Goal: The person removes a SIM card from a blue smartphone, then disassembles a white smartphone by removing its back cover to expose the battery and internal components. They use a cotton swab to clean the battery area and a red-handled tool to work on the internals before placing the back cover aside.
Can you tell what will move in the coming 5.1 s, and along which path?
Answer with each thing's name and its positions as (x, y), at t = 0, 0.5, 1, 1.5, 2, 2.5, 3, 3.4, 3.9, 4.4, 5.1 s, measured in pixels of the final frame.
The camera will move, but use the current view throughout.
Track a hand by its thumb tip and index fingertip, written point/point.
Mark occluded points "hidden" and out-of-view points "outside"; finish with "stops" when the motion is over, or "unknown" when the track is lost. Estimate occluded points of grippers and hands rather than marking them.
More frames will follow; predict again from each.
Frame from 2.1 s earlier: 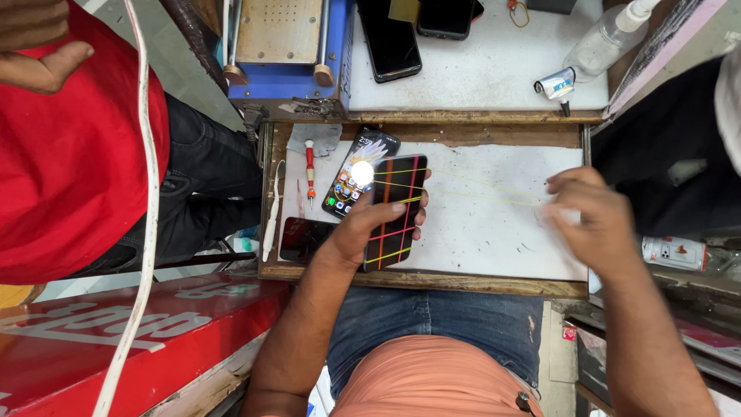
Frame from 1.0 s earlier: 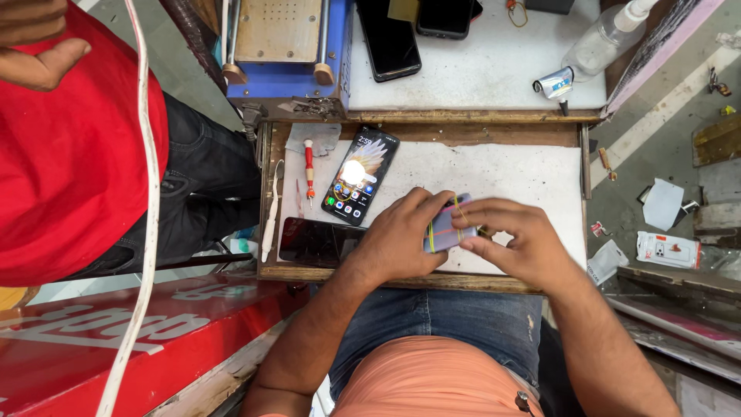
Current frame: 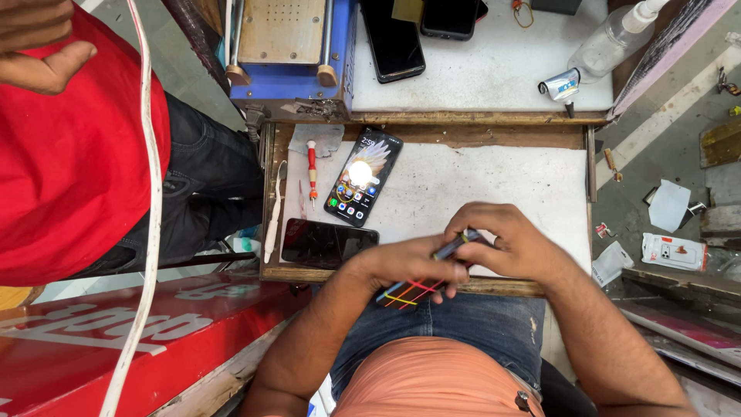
phone wrapped in colored rubber bands: (426, 271) (496, 106) (495, 80) stops
blue smartphone with dark screen: (330, 246) (329, 249) (329, 251) (424, 227) (437, 183) (435, 184) (431, 185) (467, 205) (492, 205) (490, 205) (498, 209)
left hand: (469, 274)/(476, 269) (313, 226)/(289, 189) (332, 266)/(325, 221) (397, 229)/(390, 200) (442, 178)/(407, 142) (446, 183)/(405, 134) (445, 185)/(402, 134) (433, 201)/(427, 187) (316, 107)/(299, 97) (316, 111)/(305, 101) (306, 130)/(305, 138)
right hand: (463, 251)/(460, 242) (542, 118)/(544, 114) (509, 161)/(522, 128) (446, 246)/(437, 221) (457, 243)/(455, 211) (470, 237)/(456, 214) (467, 232)/(450, 223) (514, 200)/(509, 195) (526, 178)/(531, 160) (527, 176)/(527, 167) (538, 176)/(533, 162)

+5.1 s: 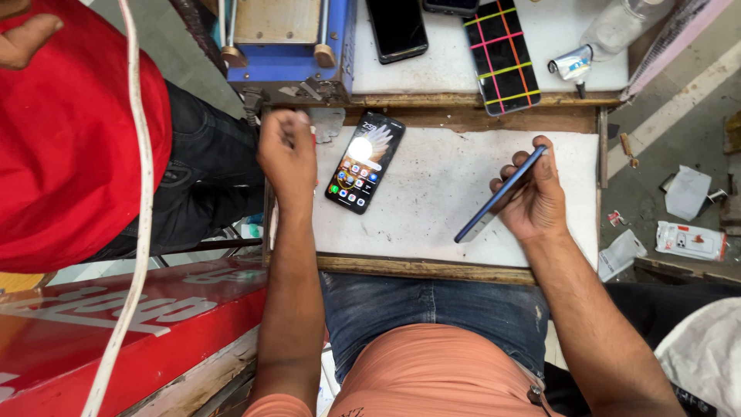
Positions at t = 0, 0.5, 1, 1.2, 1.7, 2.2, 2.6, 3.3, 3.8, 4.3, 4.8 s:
blue smartphone with dark screen: (500, 193) (489, 193) (489, 194) (488, 196) (488, 196) (491, 196) (535, 211) (539, 214) (537, 214) (530, 212) (503, 206)
left hand: (304, 114)/(304, 122) (305, 105)/(295, 94) (294, 91)/(289, 90) (299, 92)/(289, 86) (305, 93)/(298, 85) (309, 96)/(299, 88) (301, 94)/(293, 87) (304, 95)/(297, 93) (309, 97)/(299, 85) (287, 86)/(290, 88) (451, 185)/(454, 171)
right hand: (544, 160)/(540, 145) (526, 157)/(526, 142) (524, 158)/(525, 144) (524, 161)/(525, 145) (526, 161)/(526, 144) (529, 160)/(527, 145) (576, 146)/(536, 143) (580, 145)/(540, 150) (578, 145)/(536, 150) (569, 142)/(527, 148) (575, 160)/(530, 157)

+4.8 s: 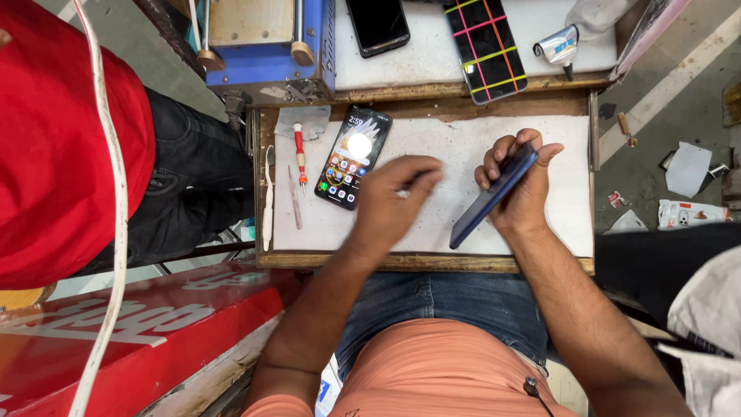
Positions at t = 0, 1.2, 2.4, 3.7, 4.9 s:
blue smartphone with dark screen: (494, 196) (491, 186) (478, 197) (470, 196) (466, 206)
thin metal SIM ejector tool: (404, 193) (466, 198) (483, 173) hidden hidden
left hand: (440, 178)/(441, 164) (491, 181)/(491, 166) (487, 177)/(488, 166) (326, 114)/(320, 105) (436, 177)/(440, 180)
right hand: (565, 145)/(519, 144) (534, 162)/(517, 149) (525, 160)/(512, 150) (509, 146)/(497, 150) (466, 156)/(475, 146)

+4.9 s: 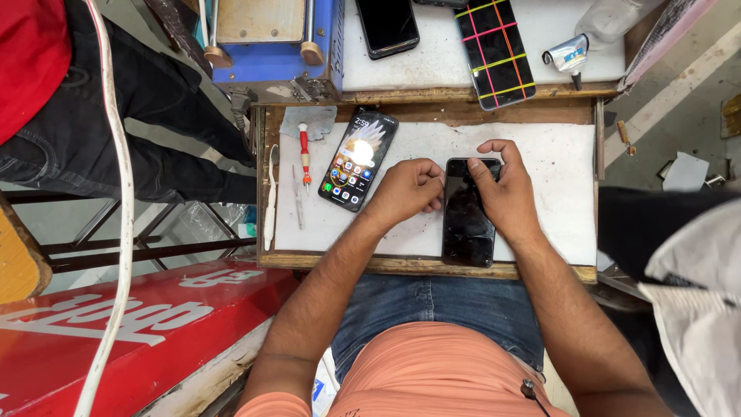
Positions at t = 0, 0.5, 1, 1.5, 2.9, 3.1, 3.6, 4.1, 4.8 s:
blue smartphone with dark screen: (470, 212) (468, 211) (467, 211) (469, 211) (478, 209) (486, 210) (485, 209) (485, 198) (479, 185)
smartphone with lit home screen: (358, 159) (358, 159) (358, 159) (358, 159) (358, 159) (358, 159) (343, 163) (336, 170) (336, 170)
left hand: (441, 181)/(444, 184) (443, 176)/(444, 184) (444, 175)/(444, 180) (444, 179)/(441, 181) (424, 169)/(430, 162) (414, 169)/(408, 145) (366, 170)/(329, 132) (323, 210)/(307, 226) (439, 214)/(461, 198)
right hand: (472, 162)/(481, 152) (470, 161)/(479, 155) (470, 161)/(479, 156) (471, 161)/(481, 156) (484, 153)/(489, 150) (492, 152)/(495, 154) (492, 150)/(495, 152) (520, 143)/(510, 140) (541, 202)/(535, 189)

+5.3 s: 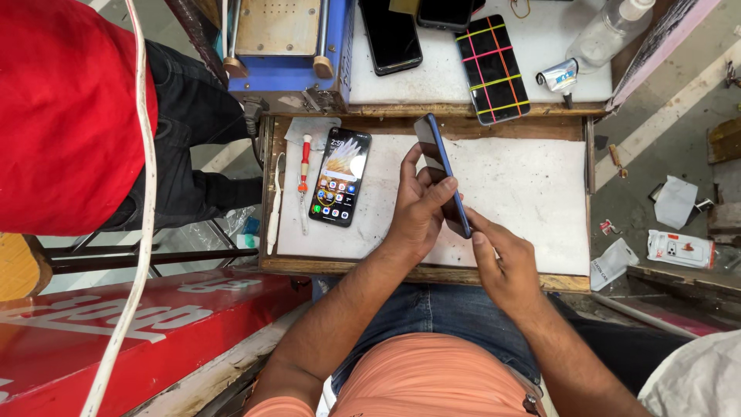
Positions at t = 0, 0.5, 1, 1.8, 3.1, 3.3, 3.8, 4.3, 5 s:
blue smartphone with dark screen: (443, 176) (437, 181) (436, 185) (440, 185) (453, 199) (461, 189) (456, 182) stops
lavender-white smartphone with exposed battery: hidden hidden hidden hidden outside outside outside (87, 101) (449, 222)
left hand: (451, 182)/(427, 145) (462, 190)/(417, 145) (463, 194)/(418, 150) (463, 197)/(421, 154) (470, 219)/(433, 159) (455, 199)/(414, 141) (23, 175)/(78, 94) (93, 219)/(75, 105) (417, 234)/(434, 209)
right hand: (475, 234)/(467, 208) (469, 231)/(463, 211) (468, 232)/(458, 219) (465, 231)/(460, 218) (487, 190)/(483, 166) (499, 183)/(493, 160) (516, 184)/(514, 167) (501, 193)/(513, 163) (528, 186)/(484, 166)

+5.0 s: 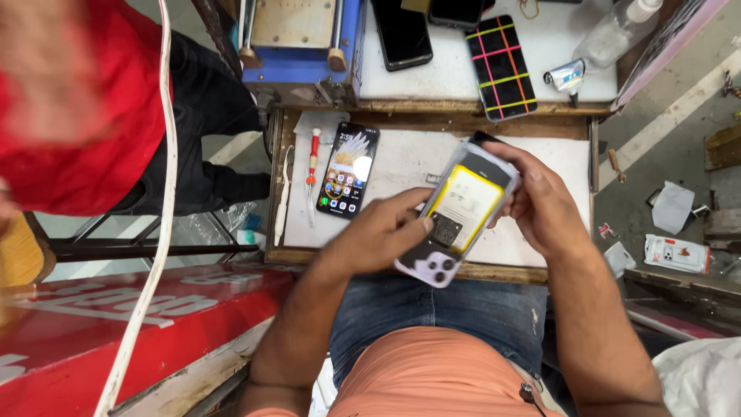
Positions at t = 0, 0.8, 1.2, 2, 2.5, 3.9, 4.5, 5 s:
lavender-white smartphone with exposed battery: (457, 214) (448, 174) (440, 181) (391, 200) (388, 191) (445, 201) (445, 206) (442, 201)
left hand: (426, 224)/(443, 201) (408, 173)/(418, 154) (426, 172)/(418, 161) (393, 172)/(434, 160) (386, 167)/(435, 153) (425, 189)/(429, 164) (435, 192)/(435, 168) (425, 195)/(427, 162)
right hand: (538, 177)/(495, 158) (473, 202)/(465, 176) (461, 214)/(455, 187) (490, 230)/(469, 218) (515, 207)/(499, 202) (476, 202)/(466, 176) (475, 199)/(467, 180) (447, 214)/(482, 149)

